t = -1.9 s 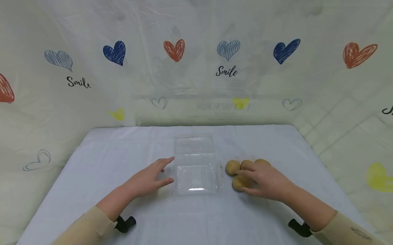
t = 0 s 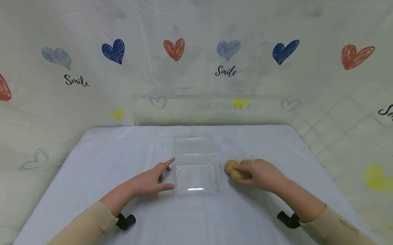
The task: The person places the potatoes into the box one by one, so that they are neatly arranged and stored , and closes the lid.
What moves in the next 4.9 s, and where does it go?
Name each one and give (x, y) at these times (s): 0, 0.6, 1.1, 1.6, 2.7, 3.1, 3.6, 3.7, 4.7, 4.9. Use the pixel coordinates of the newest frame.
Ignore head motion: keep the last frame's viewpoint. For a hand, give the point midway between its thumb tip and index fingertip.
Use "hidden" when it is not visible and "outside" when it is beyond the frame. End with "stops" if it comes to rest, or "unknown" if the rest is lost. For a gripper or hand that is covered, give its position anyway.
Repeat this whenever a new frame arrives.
yellow-brown potato: (239, 175) (231, 166) (211, 169) (200, 178) (194, 181) (186, 183) stops
right hand: (243, 177) (233, 169) (213, 172) (202, 179) (199, 181) (190, 184) (190, 183) (190, 182) (220, 165) (230, 162)

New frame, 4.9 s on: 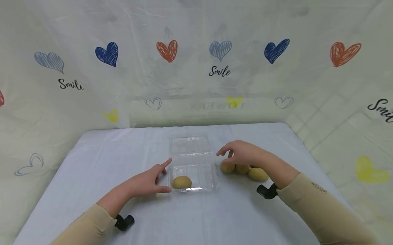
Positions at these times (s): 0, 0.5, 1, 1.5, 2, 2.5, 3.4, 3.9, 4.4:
yellow-brown potato: (228, 166) (228, 166) (228, 166) (226, 164) (223, 154) (204, 157) (182, 167) (181, 169) (178, 171)
right hand: (225, 161) (231, 166) (231, 168) (230, 164) (226, 156) (207, 159) (185, 171) stops

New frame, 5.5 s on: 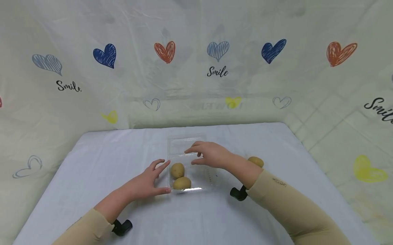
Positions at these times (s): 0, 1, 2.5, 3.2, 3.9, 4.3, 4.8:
yellow-brown potato: (239, 167) (239, 167) (240, 167) (240, 167) (233, 160) (221, 158) (201, 160)
right hand: (194, 160) (231, 156) (242, 169) (243, 169) (236, 162) (224, 159) (205, 162)

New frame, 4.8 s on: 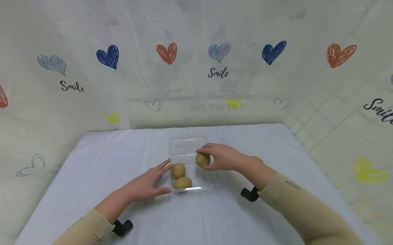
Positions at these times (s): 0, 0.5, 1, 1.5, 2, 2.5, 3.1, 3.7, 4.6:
yellow-brown potato: (203, 159) (196, 169) (193, 170) stops
right hand: (206, 162) (199, 172) (196, 172) (195, 172) (195, 171) (206, 164) (227, 162) (254, 168) (262, 176)

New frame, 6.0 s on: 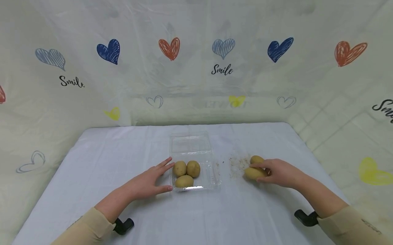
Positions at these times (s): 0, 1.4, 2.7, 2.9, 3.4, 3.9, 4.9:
yellow-brown potato: (255, 174) (207, 175) (204, 180) stops
right hand: (259, 175) (211, 178) (210, 182) (209, 182) (213, 176) (222, 169) (260, 160)

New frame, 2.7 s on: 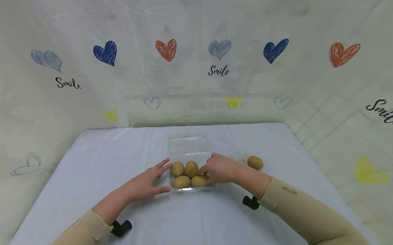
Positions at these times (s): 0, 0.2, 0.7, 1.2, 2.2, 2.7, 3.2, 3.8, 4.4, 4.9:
yellow-brown potato: (255, 163) (255, 163) (255, 163) (255, 163) (255, 163) (255, 163) (255, 162) (254, 165) (254, 165) (247, 162)
right hand: (207, 182) (206, 182) (210, 176) (220, 169) (257, 160) (257, 161) (257, 162) (257, 165) (256, 166) (251, 164)

